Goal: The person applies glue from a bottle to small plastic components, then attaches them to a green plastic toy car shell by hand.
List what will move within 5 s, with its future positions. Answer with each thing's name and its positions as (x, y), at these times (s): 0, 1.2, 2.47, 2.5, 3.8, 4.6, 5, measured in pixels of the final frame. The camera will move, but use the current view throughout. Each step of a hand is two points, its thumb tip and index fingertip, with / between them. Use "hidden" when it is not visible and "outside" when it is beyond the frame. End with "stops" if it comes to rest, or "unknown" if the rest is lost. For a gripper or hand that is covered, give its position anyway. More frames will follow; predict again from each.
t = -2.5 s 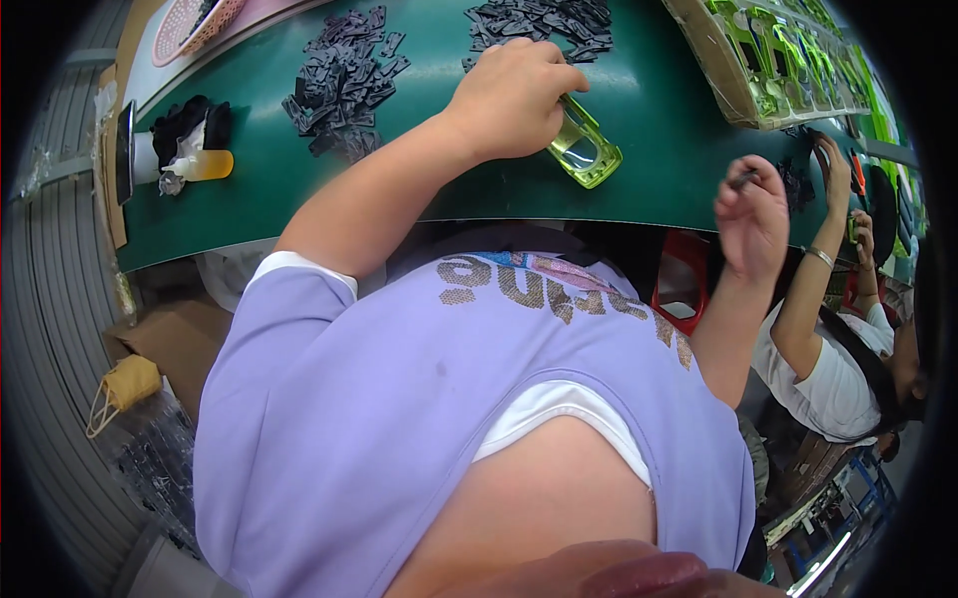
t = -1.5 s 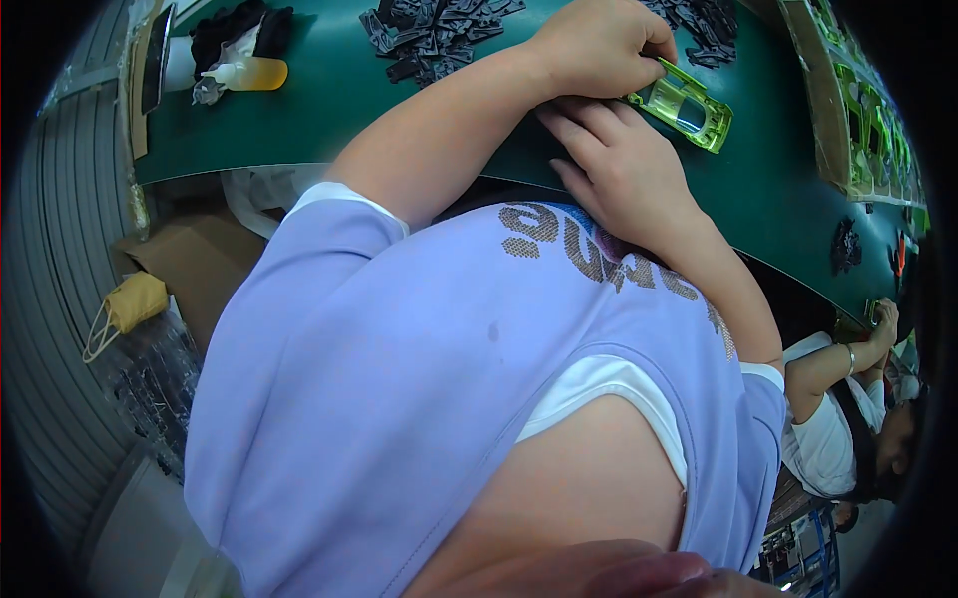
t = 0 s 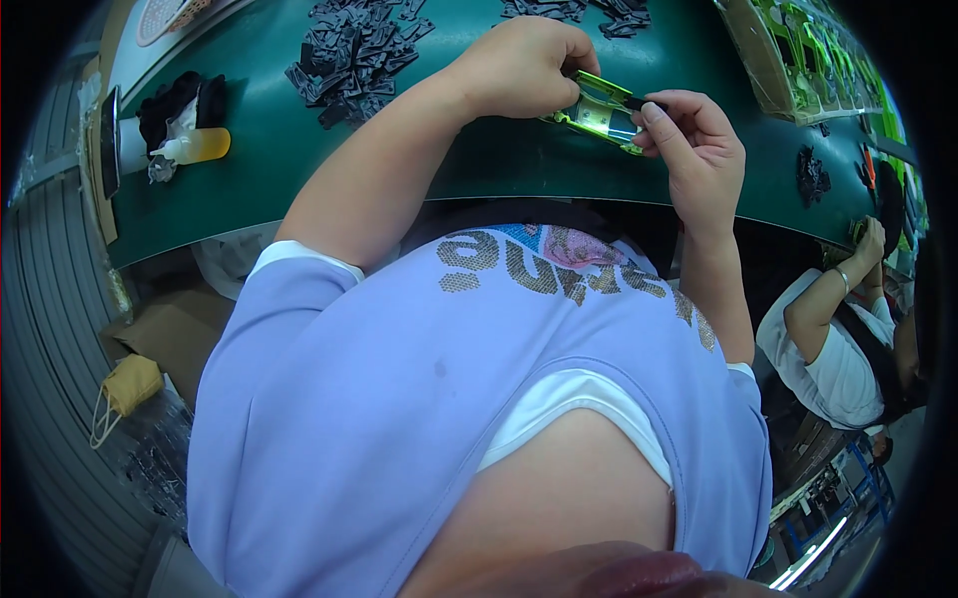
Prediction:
green toy car shell: (602, 114) (589, 104) (588, 102) (591, 103) (604, 102) (623, 114) (616, 110)
small black plastic part: (635, 103) (598, 85) hidden hidden hidden hidden hidden
small black plastic part: hidden hidden hidden hidden hidden (686, 141) (607, 122)
left hand: (562, 83)/(581, 70) (570, 79)/(578, 67) (580, 74)/(578, 64) (579, 75)/(580, 62) (570, 122)/(596, 69) (579, 117)/(618, 75) (584, 120)/(623, 79)
right hand: (651, 114)/(648, 99) (618, 96)/(620, 91) (614, 87)/(630, 87) (614, 90)/(631, 90) (818, 123)/(817, 118) (694, 152)/(699, 135) (628, 128)/(628, 116)

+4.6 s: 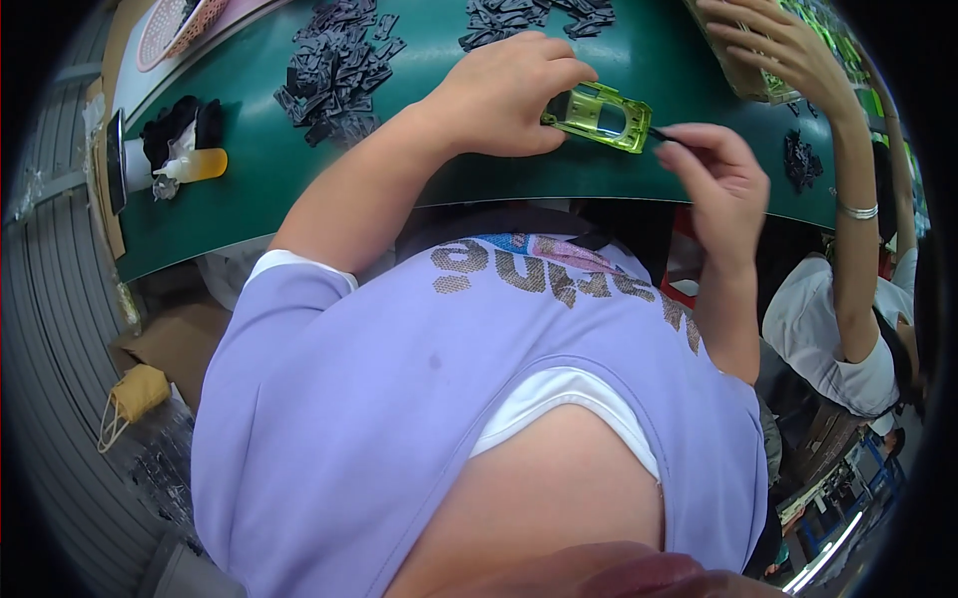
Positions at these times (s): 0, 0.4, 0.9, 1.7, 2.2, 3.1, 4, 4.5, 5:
green toy car shell: (597, 115) (588, 111) (583, 111) (588, 106) (594, 103) (600, 151) (604, 122) (549, 47) (554, 35)
small black plastic part: (662, 136) (579, 124) hidden hidden hidden hidden hidden hidden hidden
left hand: (554, 121)/(589, 76) (559, 124)/(594, 79) (561, 123)/(593, 77) (567, 125)/(557, 118) (574, 123)/(573, 114) (583, 78)/(606, 89) (573, 56)/(583, 69) (498, 12)/(484, 20) outside
right hand: (671, 147)/(675, 129) (601, 128)/(600, 116) (607, 127)/(599, 122) (593, 137)/(601, 133) (611, 137)/(607, 124) (618, 110)/(619, 101) (636, 76)/(629, 63) (543, 131)/(558, 113) (542, 166)/(552, 146)

